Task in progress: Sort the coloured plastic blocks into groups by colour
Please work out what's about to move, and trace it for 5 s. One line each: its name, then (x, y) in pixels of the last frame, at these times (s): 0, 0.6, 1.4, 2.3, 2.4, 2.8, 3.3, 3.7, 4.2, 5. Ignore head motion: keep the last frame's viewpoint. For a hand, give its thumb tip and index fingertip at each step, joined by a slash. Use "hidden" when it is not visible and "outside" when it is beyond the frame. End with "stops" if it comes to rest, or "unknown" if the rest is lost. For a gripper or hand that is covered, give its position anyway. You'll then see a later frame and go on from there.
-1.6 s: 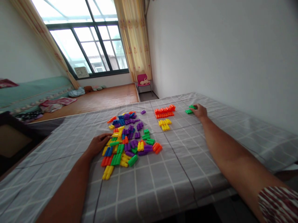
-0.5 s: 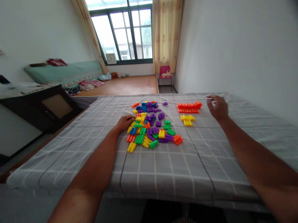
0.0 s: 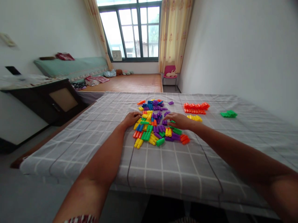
green plastic block: hidden (152, 115) (225, 112) (219, 114) (219, 114) (221, 115) stops
orange plastic block: (185, 139) (185, 139) (185, 139) (185, 139) (185, 139) (185, 139) (184, 138) (193, 114) (199, 103) (201, 104)
right hand: (167, 124)/(163, 122) (152, 114)/(152, 112) (220, 110)/(224, 113) (217, 115)/(220, 113) (216, 114)/(220, 113) (199, 110)/(199, 108) (188, 141)/(182, 136) (196, 115)/(193, 113) (196, 102)/(201, 102) (199, 103)/(202, 102)

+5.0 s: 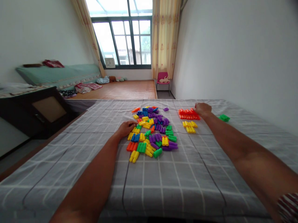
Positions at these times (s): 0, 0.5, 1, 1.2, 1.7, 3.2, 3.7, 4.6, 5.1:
orange plastic block: (136, 110) (136, 110) (136, 110) (135, 112) (142, 118) (189, 105) (189, 106) (186, 104) (189, 110)
left hand: (135, 126)/(138, 124) (135, 126)/(138, 125) (135, 126)/(139, 125) (135, 126)/(139, 125) (138, 120)/(139, 119) (134, 122)/(136, 120) (131, 122)/(133, 120) stops
right hand: (193, 109)/(196, 108) (170, 106)/(172, 106) (137, 109)/(134, 107) (137, 112)/(135, 110) (142, 114)/(141, 115) (184, 106)/(189, 105) (187, 107)/(187, 106) (185, 106)/(184, 105) (188, 114)/(186, 109)

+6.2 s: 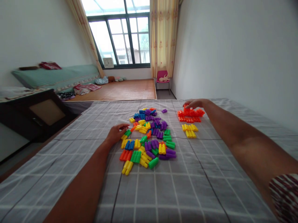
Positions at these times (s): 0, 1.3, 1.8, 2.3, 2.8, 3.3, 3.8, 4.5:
orange plastic block: (186, 106) (190, 103) (193, 106) (195, 109) (197, 113) hidden hidden hidden
orange plastic block: (126, 155) (126, 155) (126, 155) (126, 155) (126, 155) (126, 155) (126, 155) (137, 129)
right hand: (185, 110)/(183, 109) (187, 107)/(187, 104) unknown

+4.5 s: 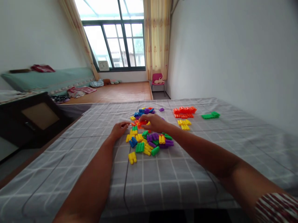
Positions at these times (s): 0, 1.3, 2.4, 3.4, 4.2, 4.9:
orange plastic block: (140, 123) (181, 112) (191, 110) (187, 114) hidden hidden
orange plastic block: (149, 129) (149, 129) (149, 129) (149, 129) (153, 121) (186, 110)
right hand: (144, 126)/(142, 124) (182, 113)/(180, 112) (186, 110)/(188, 110) (185, 115)/(183, 113) (155, 124)/(149, 120) (183, 113)/(183, 111)

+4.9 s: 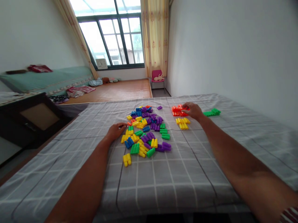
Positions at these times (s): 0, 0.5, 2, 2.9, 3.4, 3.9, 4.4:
orange plastic block: hidden hidden (153, 110) (194, 108) hidden hidden hidden
right hand: (182, 111)/(182, 109) (179, 113)/(179, 112) (153, 112)/(152, 108) (191, 105)/(191, 106) (152, 109)/(150, 108) (149, 110)/(146, 108) (148, 110)/(148, 109)

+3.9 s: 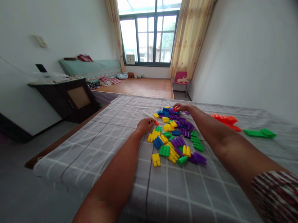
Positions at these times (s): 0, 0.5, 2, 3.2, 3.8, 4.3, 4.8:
orange plastic block: (176, 108) (174, 113) (237, 124) (235, 127) stops
purple plastic block: hidden hidden hidden (189, 132) (199, 124) (273, 149) (274, 144)
right hand: (176, 111)/(174, 109) (177, 111)/(176, 110) (233, 123)/(234, 123) (190, 134)/(189, 132) (200, 124)/(198, 122) (280, 146)/(277, 148) (268, 149)/(272, 145)

